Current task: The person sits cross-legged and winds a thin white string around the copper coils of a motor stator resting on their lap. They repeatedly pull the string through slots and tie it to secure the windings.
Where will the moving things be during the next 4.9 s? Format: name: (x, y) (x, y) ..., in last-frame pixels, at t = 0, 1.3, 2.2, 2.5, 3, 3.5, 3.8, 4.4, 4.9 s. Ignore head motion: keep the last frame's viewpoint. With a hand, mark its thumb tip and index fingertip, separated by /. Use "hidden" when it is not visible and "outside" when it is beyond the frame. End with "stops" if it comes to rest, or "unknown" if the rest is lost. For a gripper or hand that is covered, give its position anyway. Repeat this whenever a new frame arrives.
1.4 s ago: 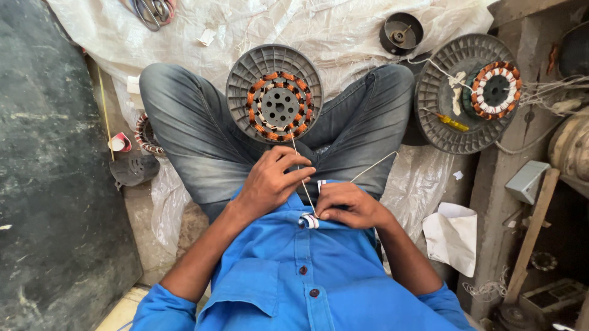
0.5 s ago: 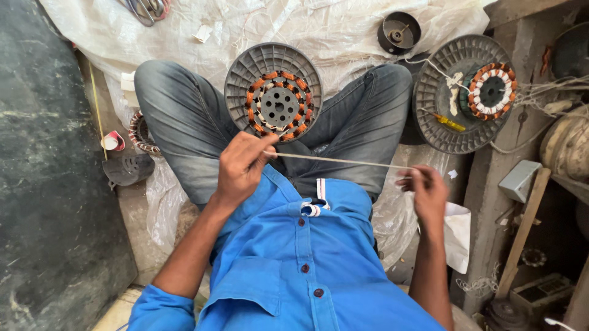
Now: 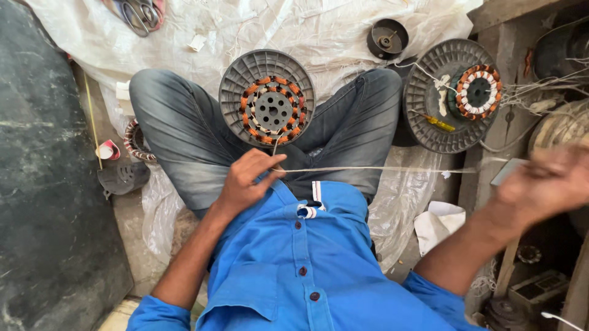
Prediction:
thin white string: (368, 168) (294, 175) (288, 150) (288, 152) (281, 141) (284, 134) (283, 142) (287, 177) (304, 130)
left hand: (284, 176)/(282, 157) (289, 168)/(291, 166) (265, 146)/(271, 143) (266, 146)/(271, 141) (282, 147)/(275, 132) (290, 147)/(288, 137) (291, 147)/(288, 138) (290, 176)/(296, 175) (274, 163)/(285, 166)
right hand: (559, 148)/(561, 142) (301, 168)/(301, 160) (304, 114)/(303, 111) (297, 108)/(298, 103) (282, 107)/(286, 101) (283, 115)/(285, 108) (283, 152)/(281, 134) (305, 161)/(293, 153) (417, 145)/(406, 129)

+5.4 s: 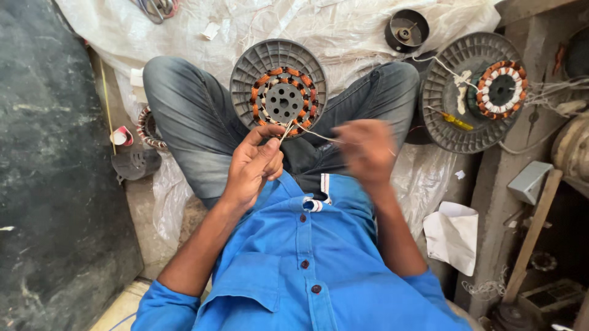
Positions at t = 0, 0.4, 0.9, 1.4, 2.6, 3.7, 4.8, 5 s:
thin white string: (304, 130) (292, 132) (301, 116) (278, 95) (304, 173) (289, 147) (286, 149) (294, 154)
left hand: (272, 142)/(282, 133) (261, 118)/(270, 114) (284, 140)/(280, 125) (286, 140)/(280, 129) (289, 143)/(287, 122) (282, 138)/(291, 121) (283, 141)/(289, 121) (295, 159)/(299, 151)
right hand: (347, 136)/(351, 128) (289, 141)/(288, 134) (294, 143)/(296, 138) (286, 116)/(285, 109) (364, 177)/(368, 149) (290, 162)/(281, 155) (289, 166)/(280, 157) (297, 176)/(294, 168)

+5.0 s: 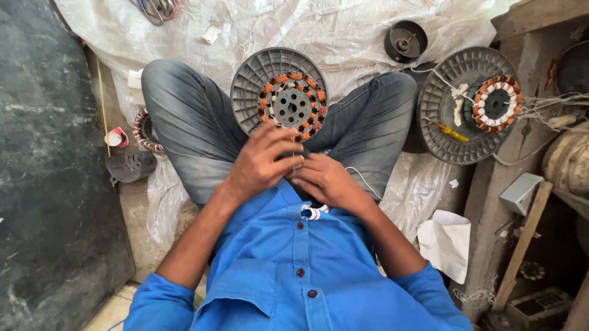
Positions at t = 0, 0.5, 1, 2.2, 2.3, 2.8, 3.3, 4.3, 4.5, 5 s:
thin white string: (294, 161) (354, 154) (403, 171) (303, 156) (308, 158) (304, 151) (294, 150) (301, 152) (294, 148) (294, 132)
left hand: (295, 166)/(299, 158) (311, 177)/(309, 169) (309, 177)/(308, 169) (299, 161)/(301, 150) (296, 158)/(300, 144) (295, 153)/(294, 149) (286, 147)/(289, 143) (284, 145)/(287, 141) (285, 146)/(286, 139) (297, 145)/(294, 137)
right hand: (296, 182)/(293, 174) (436, 132)/(433, 118) (569, 109)/(570, 101) (314, 155)/(313, 151) (318, 152)/(320, 145) (314, 154)/(320, 146) (318, 129)/(321, 126) (312, 126)/(315, 125) (307, 117)/(307, 114) (298, 117)/(302, 112)

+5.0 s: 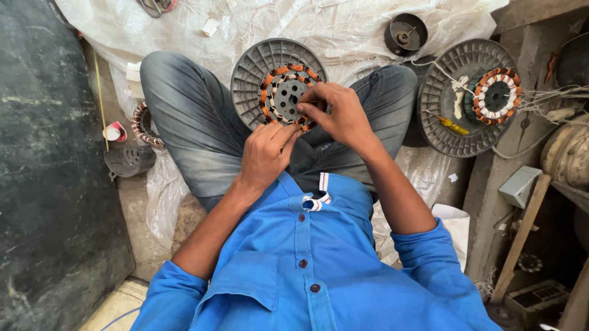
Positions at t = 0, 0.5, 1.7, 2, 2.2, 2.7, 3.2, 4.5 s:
thin white string: (296, 123) (278, 172) (312, 125) (272, 123) (281, 106) (290, 106) (292, 94) (407, 138)
left hand: (299, 135)/(297, 127) (303, 139)/(301, 133) (273, 120)/(291, 140) (271, 109)/(287, 129) (284, 92)/(296, 113) (277, 108)/(276, 97) (286, 129)/(285, 116) (295, 136)/(290, 117)
right hand: (301, 108)/(305, 102) (284, 217)/(264, 208) (380, 120)/(394, 110) (294, 144)/(288, 133) (300, 141)/(299, 134) (300, 134)/(301, 129) (296, 114)/(302, 109) (519, 151)/(525, 151)

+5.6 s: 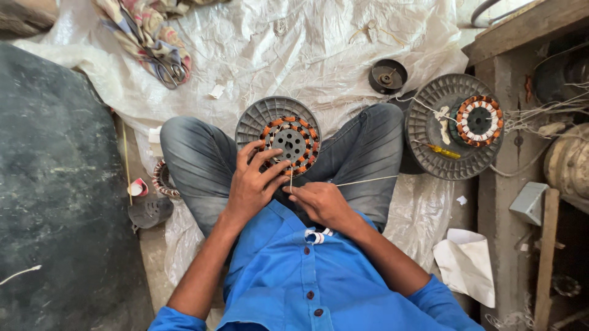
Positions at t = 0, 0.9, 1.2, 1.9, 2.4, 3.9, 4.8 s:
thin white string: (341, 185) (357, 191) (395, 189) (301, 195) (307, 206) (294, 178) (285, 175)
left hand: (285, 178)/(287, 162) (316, 209)/(310, 204) (314, 206)/(309, 203) (291, 193)/(290, 179) (299, 194)/(296, 185) (278, 179)/(281, 174) (292, 181)/(291, 174)
right hand: (292, 200)/(286, 189) (406, 175)/(404, 168) (536, 172)/(533, 170) (311, 178)/(309, 170) (317, 188)/(316, 185) (297, 149)/(296, 143) (285, 206)/(281, 198)

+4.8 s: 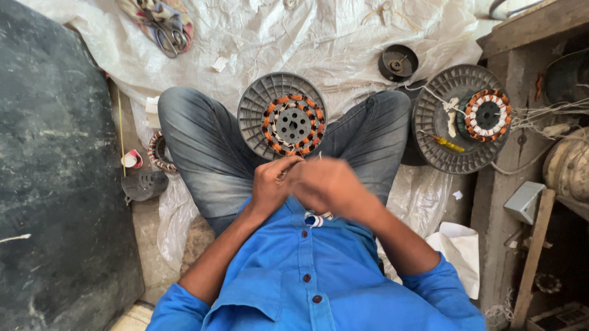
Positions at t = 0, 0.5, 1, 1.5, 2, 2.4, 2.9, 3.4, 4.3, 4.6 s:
thin white string: (294, 156) (280, 183) (277, 178) (282, 159) (278, 141) (280, 129) (278, 125) (281, 127) (307, 148) (389, 153)
left hand: (301, 163)/(300, 156) (316, 181)/(317, 175) (306, 170)/(309, 168) (285, 152)/(297, 166) (268, 128)/(281, 136) (255, 128)/(259, 119) (284, 154)/(281, 146) (296, 160)/(294, 144) (299, 158)/(293, 139) (298, 158)/(291, 139)
right hand: (293, 188)/(289, 179) (322, 168)/(310, 153) (338, 160)/(335, 159) (384, 152)/(381, 152) (299, 165)/(297, 158) (299, 157)/(300, 150) (292, 134)/(292, 129) (291, 126)/(295, 119) (327, 157)/(323, 159) (490, 169)/(481, 164)

